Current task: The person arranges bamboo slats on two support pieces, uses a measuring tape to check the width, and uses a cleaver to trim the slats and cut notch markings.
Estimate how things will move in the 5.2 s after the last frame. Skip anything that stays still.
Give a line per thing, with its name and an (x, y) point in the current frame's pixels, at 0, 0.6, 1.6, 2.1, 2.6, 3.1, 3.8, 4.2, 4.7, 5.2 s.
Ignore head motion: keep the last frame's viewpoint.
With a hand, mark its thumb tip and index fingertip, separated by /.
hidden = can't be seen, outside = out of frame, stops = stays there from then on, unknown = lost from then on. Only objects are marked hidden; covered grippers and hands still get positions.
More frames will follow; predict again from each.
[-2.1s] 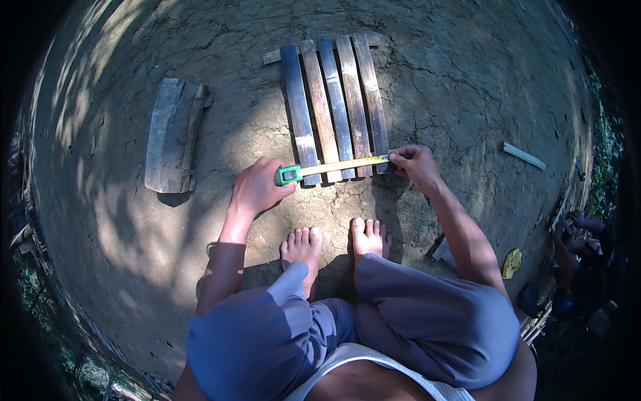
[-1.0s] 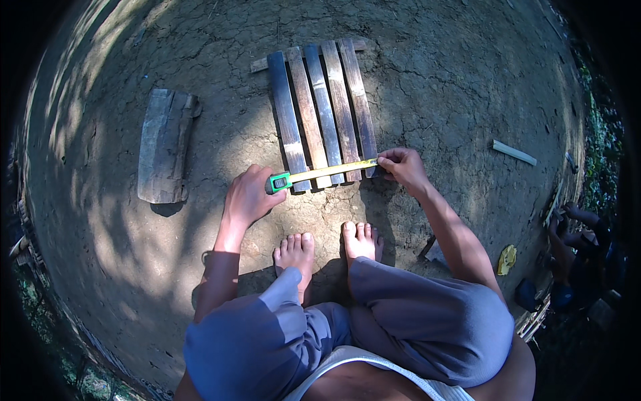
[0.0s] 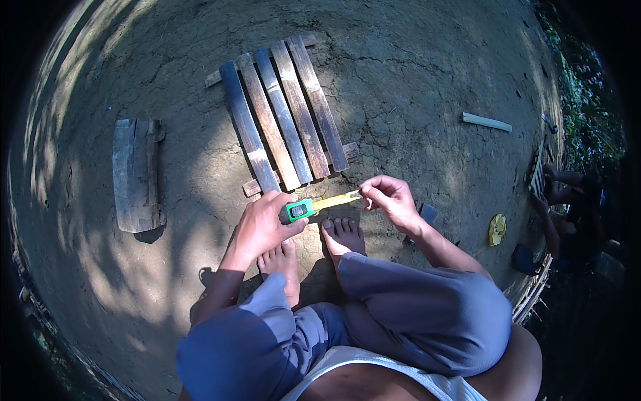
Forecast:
green and black tape measure: (298, 211) (422, 206) (471, 217) stops
small axe: (426, 217) (426, 217) (426, 217) (426, 217) (426, 217) (426, 217) (426, 217) (427, 234) (391, 171) (363, 165)
small nail: hidden hidden hidden hidden (373, 155) (341, 153) (333, 156) stops
left hand: (303, 221)/(290, 206) (378, 212)/(379, 177) (337, 201)/(337, 187) (327, 155)/(328, 146) (335, 143)/(334, 136) (333, 153)/(337, 140) (332, 155)/(333, 151) stops
right hand: (364, 189)/(360, 183) (428, 215)/(429, 200) (497, 230)/(495, 233) (513, 232)/(512, 234) (383, 157)/(383, 150) (346, 157)/(346, 151) (405, 165)/(405, 153) (433, 250)/(439, 241) (388, 202)/(394, 172) (369, 186)/(372, 159)

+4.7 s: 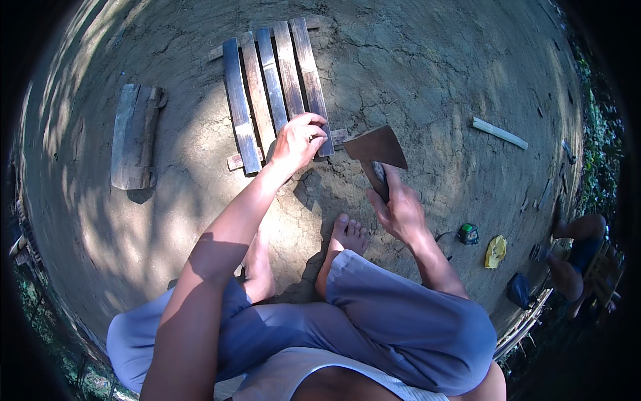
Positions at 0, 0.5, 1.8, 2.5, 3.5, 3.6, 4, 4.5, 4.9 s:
small axe: (377, 163) (352, 155) (368, 146) (353, 149) (351, 151) (360, 156) (386, 179) stops
left hand: (323, 140)/(323, 135) (323, 141)/(324, 137) (325, 131)/(326, 124) (330, 115)/(320, 93) (325, 113)/(316, 92) (321, 112)/(313, 92) (310, 108)/(302, 93) (266, 107)/(265, 94) (188, 136)/(187, 125)
right hand: (372, 199)/(384, 168) (356, 179)/(363, 151) (359, 175)/(369, 155) (359, 175)/(361, 145) (354, 176)/(360, 152) (353, 181)/(362, 161) (445, 220)/(450, 214) (493, 258)/(494, 257) (501, 256)/(501, 261)

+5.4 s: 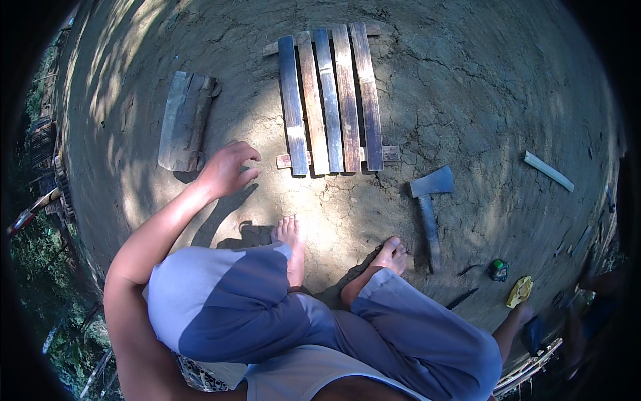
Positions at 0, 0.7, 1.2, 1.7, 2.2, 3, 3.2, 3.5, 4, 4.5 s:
small axe: (429, 202) (429, 202) (429, 202) (429, 202) (429, 202) (437, 203) (414, 192) (320, 162) (319, 156) (309, 158)
small nail: hidden (320, 205) (292, 156) (307, 155) (305, 154) (305, 154) (307, 154) (309, 151) (308, 152) hidden
left hand: (259, 169)/(256, 156) (323, 212)/(326, 199) (290, 160)/(291, 156) (302, 153)/(302, 149) (300, 154)/(299, 151) (301, 157)/(299, 154) (306, 157)/(300, 150) (308, 158)/(296, 143) (308, 156)/(294, 137) (309, 106)/(295, 89)
right hand: (527, 302)/(527, 305) (321, 210)/(319, 203) (315, 179)/(313, 157) (321, 176)/(314, 159) (318, 179)/(313, 159) (429, 232)/(439, 232) (394, 224)/(408, 201) (329, 190)/(332, 162) (333, 180)/(331, 151) (325, 184)/(322, 155)

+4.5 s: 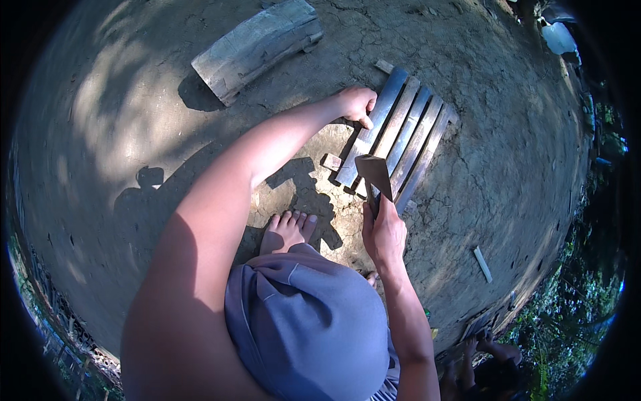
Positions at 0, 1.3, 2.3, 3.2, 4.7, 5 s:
small axe: (374, 180) (360, 163) (429, 252) stops
left hand: (369, 129)/(366, 107) (378, 134)/(375, 114) (339, 189)/(341, 160) (345, 174)/(336, 167) (334, 179)/(336, 153) (344, 184)/(350, 162)
right hand: (368, 207)/(381, 184) (377, 199)/(381, 172) (414, 255)/(423, 262) (344, 187)/(359, 171) (439, 312)/(449, 303) (418, 315)/(428, 310)

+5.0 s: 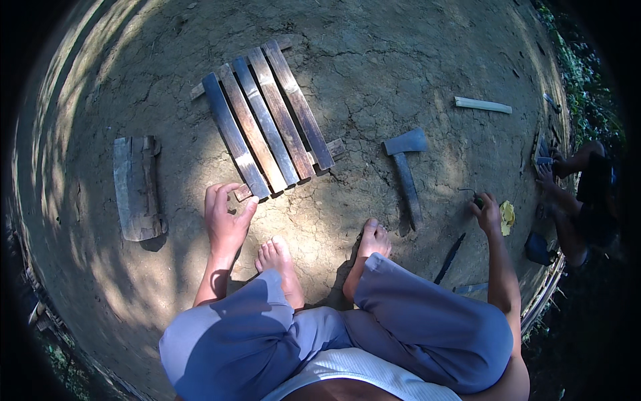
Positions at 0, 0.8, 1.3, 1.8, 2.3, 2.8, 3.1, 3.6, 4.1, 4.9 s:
green and black tape measure: (478, 205) (310, 222) (304, 222) (232, 212) (231, 208) (247, 198) (247, 197) (247, 197) (248, 196) (291, 211)
left hand: (257, 203)/(240, 187) (315, 238)/(304, 205) (303, 238)/(300, 212) (234, 220)/(231, 203) (232, 212)/(228, 199) (247, 203)/(242, 189) (247, 203)/(243, 188) (248, 205)/(242, 188) (249, 205)/(241, 187) (279, 224)/(270, 207)
right hand: (470, 206)/(476, 193) (333, 221)/(325, 189) (318, 219)/(315, 225) (343, 147)/(344, 153) (334, 149)/(337, 152) (336, 148)/(339, 150) (335, 148)/(339, 150) (335, 147)/(339, 151) (335, 147)/(339, 151) (360, 153)/(357, 145)

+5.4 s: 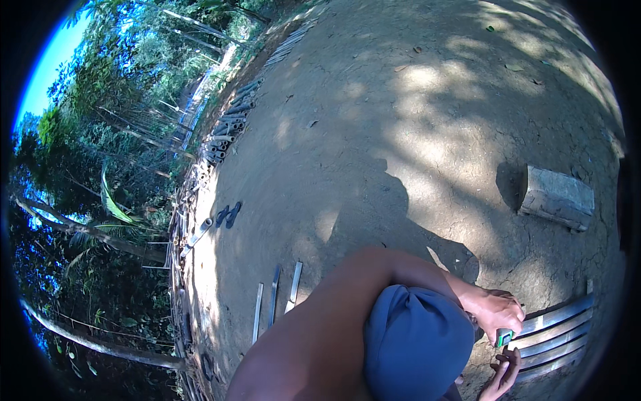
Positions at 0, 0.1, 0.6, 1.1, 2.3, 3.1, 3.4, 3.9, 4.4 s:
green and black tape measure: (504, 338) (507, 333) (522, 340) hidden outside stops
left hand: (486, 346)/(506, 333) (491, 341)/(511, 330) (506, 325)/(527, 316) (536, 318)/(535, 310) (513, 324)/(508, 326) (504, 321)/(543, 317) (502, 323)/(542, 313) (501, 324)/(542, 312) (501, 324)/(541, 300)
right hand: (506, 360)/(509, 353) (509, 346)/(513, 333) (513, 354)/(530, 332) unknown

